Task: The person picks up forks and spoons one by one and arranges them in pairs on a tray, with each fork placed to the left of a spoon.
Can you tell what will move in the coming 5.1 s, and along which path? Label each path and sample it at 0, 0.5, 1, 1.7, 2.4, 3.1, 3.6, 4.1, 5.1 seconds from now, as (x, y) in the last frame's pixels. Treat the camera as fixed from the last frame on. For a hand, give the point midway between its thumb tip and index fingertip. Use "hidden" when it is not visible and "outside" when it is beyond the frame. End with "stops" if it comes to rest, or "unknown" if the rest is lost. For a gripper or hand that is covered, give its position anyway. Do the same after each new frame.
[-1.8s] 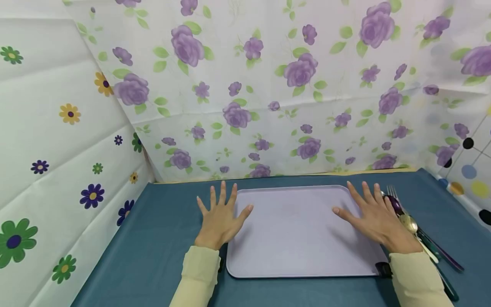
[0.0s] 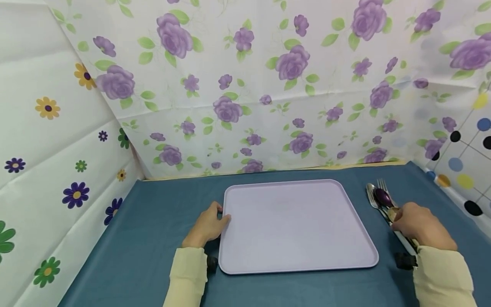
fork with pale blue handle: (387, 220) (387, 220) (387, 220) (382, 219) (380, 220) (374, 216) (369, 215) (365, 213) (356, 211)

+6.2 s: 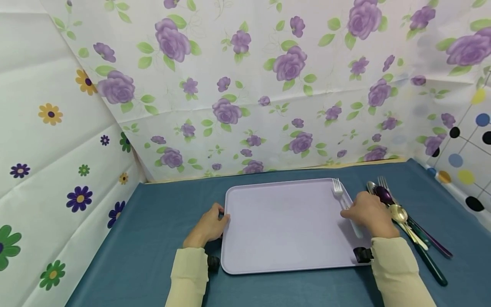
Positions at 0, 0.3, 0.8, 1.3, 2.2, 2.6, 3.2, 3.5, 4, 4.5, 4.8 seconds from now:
fork with pale blue handle: (347, 209) (343, 209) (337, 209) (331, 211) (329, 209) (325, 209) (324, 209) (321, 208) (315, 208) (312, 208) (308, 209)
right hand: (343, 216) (340, 216) (334, 215) (328, 215) (326, 215) (322, 214) (320, 213) (316, 213) (312, 214) (308, 214) (305, 215)

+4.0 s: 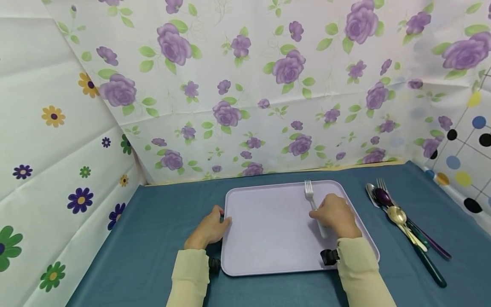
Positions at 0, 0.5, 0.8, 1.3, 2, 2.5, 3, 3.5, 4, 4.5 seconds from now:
fork with pale blue handle: (315, 210) (311, 210) (308, 211) (303, 213) (297, 215) (293, 215) (287, 216) (285, 216) (282, 217) (275, 217)
right hand: (311, 215) (307, 216) (304, 216) (300, 218) (295, 219) (290, 219) (284, 220) (283, 220) (279, 221) (274, 220)

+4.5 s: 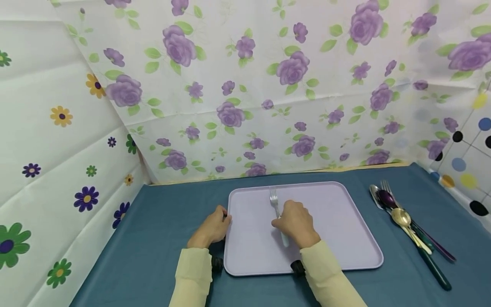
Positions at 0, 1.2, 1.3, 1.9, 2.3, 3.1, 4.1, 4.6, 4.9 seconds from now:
fork with pale blue handle: (278, 217) (273, 214) (271, 215) (267, 217) (263, 219) (257, 221) (256, 224) (252, 224) (250, 223)
right hand: (277, 220) (270, 217) (269, 217) (263, 220) (260, 221) (255, 225) (256, 228) (253, 230) (250, 232)

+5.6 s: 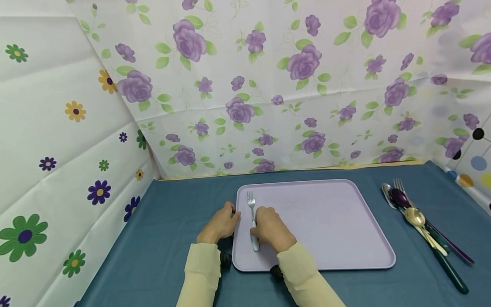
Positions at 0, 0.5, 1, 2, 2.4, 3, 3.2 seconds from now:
right hand: (252, 229) (249, 228) (248, 227) (245, 226) (253, 218) (283, 219) (291, 217)

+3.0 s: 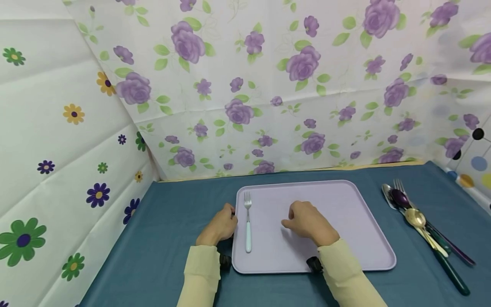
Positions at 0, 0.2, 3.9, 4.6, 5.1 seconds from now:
gold spoon with dark green handle: (436, 251) (436, 251) (403, 234) (398, 230) (395, 227)
right hand: (283, 220) (291, 219) (390, 222) unknown

